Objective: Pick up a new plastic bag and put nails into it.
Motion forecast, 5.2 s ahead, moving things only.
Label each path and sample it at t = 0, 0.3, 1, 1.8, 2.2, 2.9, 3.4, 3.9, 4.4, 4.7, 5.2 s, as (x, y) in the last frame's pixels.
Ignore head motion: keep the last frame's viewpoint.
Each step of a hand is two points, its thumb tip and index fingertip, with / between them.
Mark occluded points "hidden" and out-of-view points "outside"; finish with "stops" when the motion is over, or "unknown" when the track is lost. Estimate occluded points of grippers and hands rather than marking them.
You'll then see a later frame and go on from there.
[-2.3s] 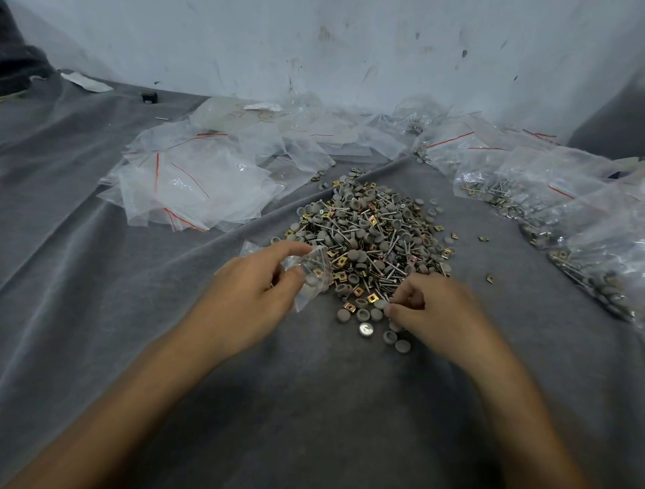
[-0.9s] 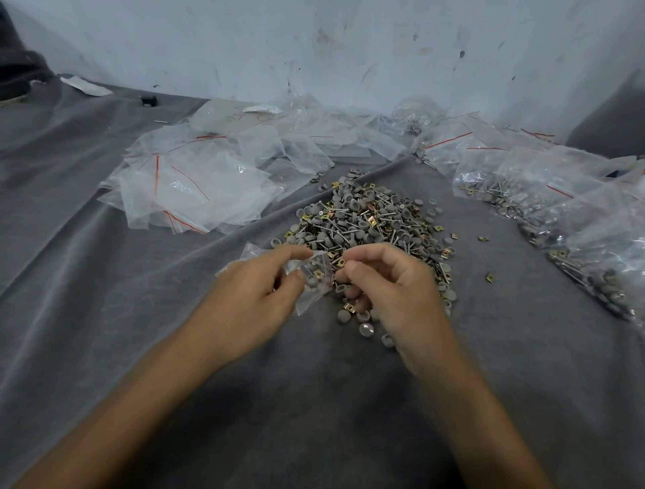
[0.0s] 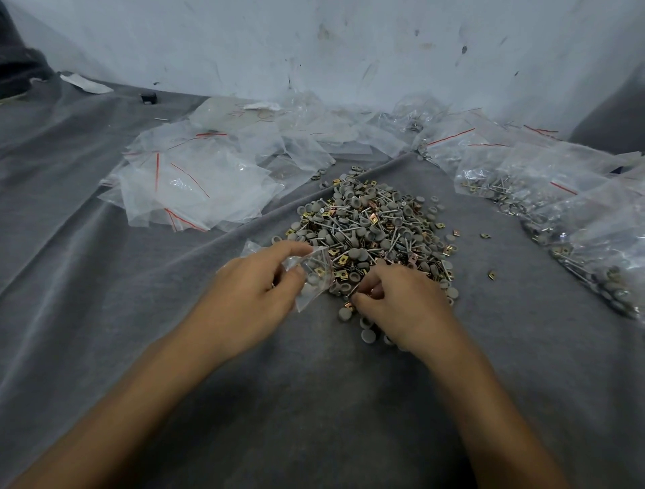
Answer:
right hand: (354, 289)/(359, 290) (357, 292)/(358, 292) (373, 257)/(362, 267) (333, 284)/(324, 268) (351, 277)/(348, 277) (349, 287)/(352, 287) (354, 266)/(351, 252) (362, 289)/(374, 296) (362, 295)/(371, 299) (359, 300)/(373, 303) (320, 290)/(325, 277)

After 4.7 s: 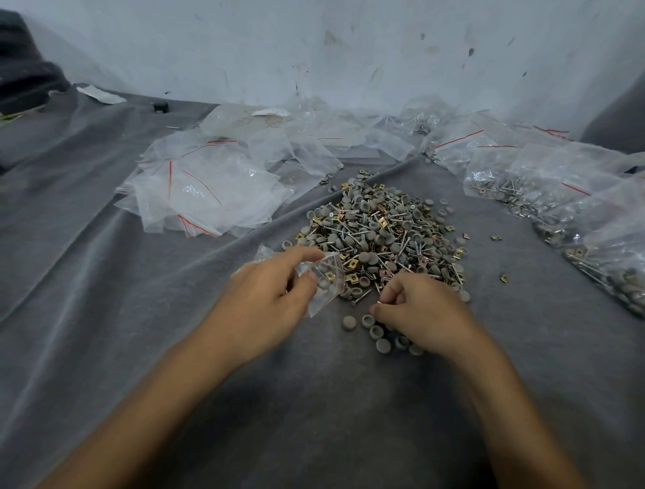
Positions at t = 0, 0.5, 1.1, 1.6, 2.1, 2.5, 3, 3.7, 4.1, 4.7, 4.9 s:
right hand: (370, 304)/(384, 306) (332, 294)/(337, 281) (353, 275)/(352, 267) (352, 271)/(354, 274) (374, 250)/(359, 249) (351, 270)/(340, 261) (352, 274)/(338, 268) (352, 283)/(351, 282) (358, 264)/(356, 277) (366, 276)/(365, 282) (357, 286)/(363, 289)

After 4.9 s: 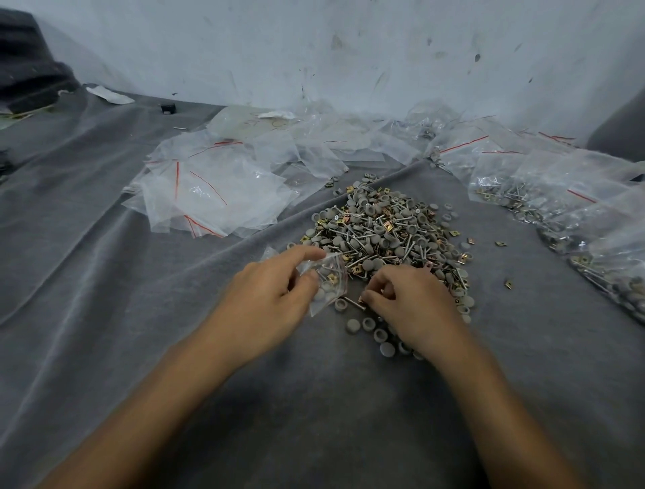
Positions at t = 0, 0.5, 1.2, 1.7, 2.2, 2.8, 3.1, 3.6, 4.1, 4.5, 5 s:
clear zip bag with nails and caps: (324, 279) (323, 279) (322, 282) (296, 290) (297, 292) (321, 281) stops
left hand: (313, 266)/(330, 248) (314, 265)/(330, 248) (315, 260)/(331, 254) (240, 221)/(260, 223) (255, 229)/(271, 230) (318, 283)/(322, 264) (317, 280)/(322, 263) (319, 281)/(324, 263) (319, 275)/(325, 262) stops
right hand: (362, 289)/(367, 292) (355, 303)/(359, 300) (338, 287)/(340, 287) (358, 290)/(342, 287) (363, 292)/(343, 288) (363, 294)/(349, 293) (357, 334)/(361, 321) (362, 309)/(357, 307) (353, 285)/(343, 269) (346, 323)/(349, 317) (351, 335)/(360, 331)

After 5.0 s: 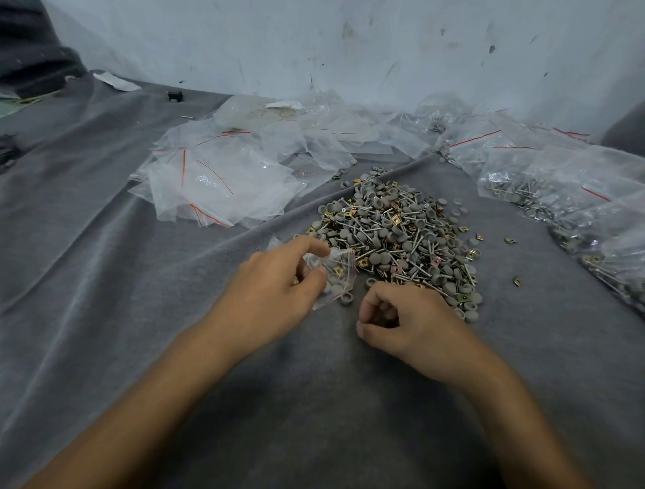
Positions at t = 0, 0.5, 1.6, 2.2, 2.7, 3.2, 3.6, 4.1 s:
round gray cap: hidden (393, 338) (393, 338) (393, 338) (388, 333) (364, 302) hidden hidden
right hand: (357, 328)/(366, 324) (361, 274)/(363, 267) (369, 291)/(364, 287) (373, 273)/(362, 257) (384, 322)/(378, 322) (366, 301)/(367, 301) (350, 278)/(350, 269) (345, 300)/(346, 289)

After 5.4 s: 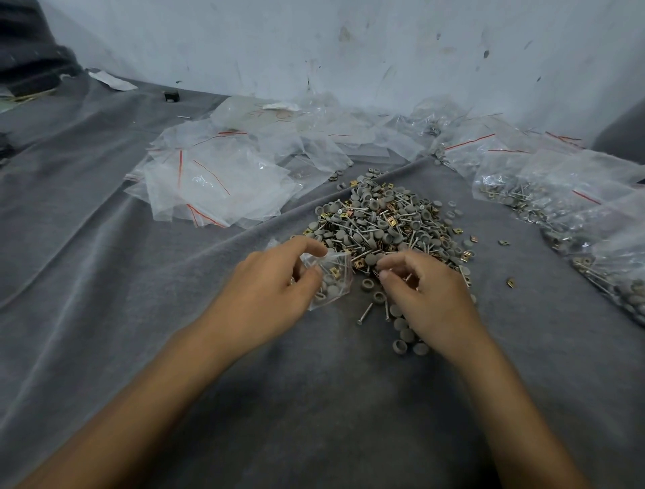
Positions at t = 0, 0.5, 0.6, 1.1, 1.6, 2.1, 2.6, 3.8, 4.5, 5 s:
clear zip bag with nails and caps: (326, 276) (328, 277) (329, 277) (328, 278) (350, 291) (359, 250) (345, 275) (370, 313) stops
round gray cap: (368, 284) (368, 290) (369, 290) (365, 260) hidden hidden hidden hidden hidden hidden
left hand: (319, 264)/(330, 251) (320, 264)/(331, 251) (320, 264)/(331, 251) (320, 266)/(332, 254) (362, 289)/(368, 261) (338, 250)/(331, 254) (318, 236)/(319, 243) (360, 269)/(360, 270) (354, 270)/(353, 269) (358, 273)/(358, 268)
right hand: (383, 269)/(373, 262) (364, 294)/(364, 285) (365, 294)/(365, 286) (372, 262)/(363, 258) (360, 272)/(344, 251) (402, 248)/(382, 225) (364, 259)/(351, 260) (360, 280)/(359, 276) (352, 280)/(358, 282) (354, 280)/(358, 283)

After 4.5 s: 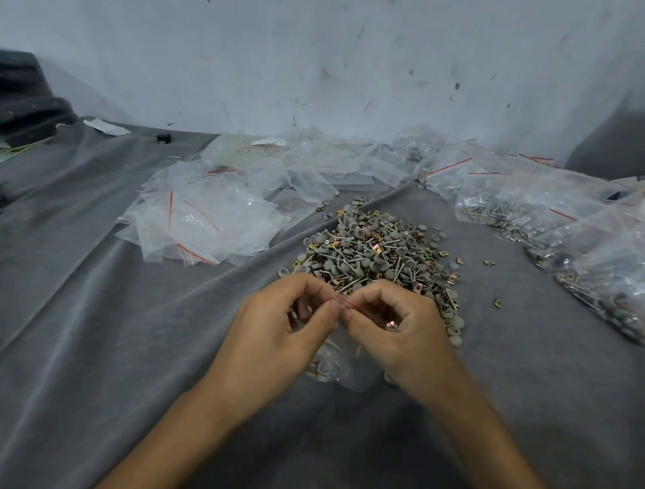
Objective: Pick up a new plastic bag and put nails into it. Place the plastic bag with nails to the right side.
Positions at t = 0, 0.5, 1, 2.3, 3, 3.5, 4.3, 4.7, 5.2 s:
clear zip bag with nails and caps: (345, 353) (350, 348) (347, 332) (325, 321) (367, 304) (583, 244) outside stops
left hand: (338, 305)/(337, 303) (341, 308)/(342, 302) (332, 297)/(329, 290) (331, 289)/(330, 283) (304, 271)/(306, 262) (292, 273)/(298, 271) (299, 293)/(305, 290) (205, 270)/(207, 239) (215, 256)/(216, 251)
right hand: (338, 313)/(343, 316) (340, 314)/(343, 316) (356, 305)/(362, 313) (373, 290)/(369, 297) (348, 303)/(339, 308) (539, 257)/(528, 260) (454, 266)/(452, 257) (323, 308)/(317, 310) (320, 316)/(312, 316)

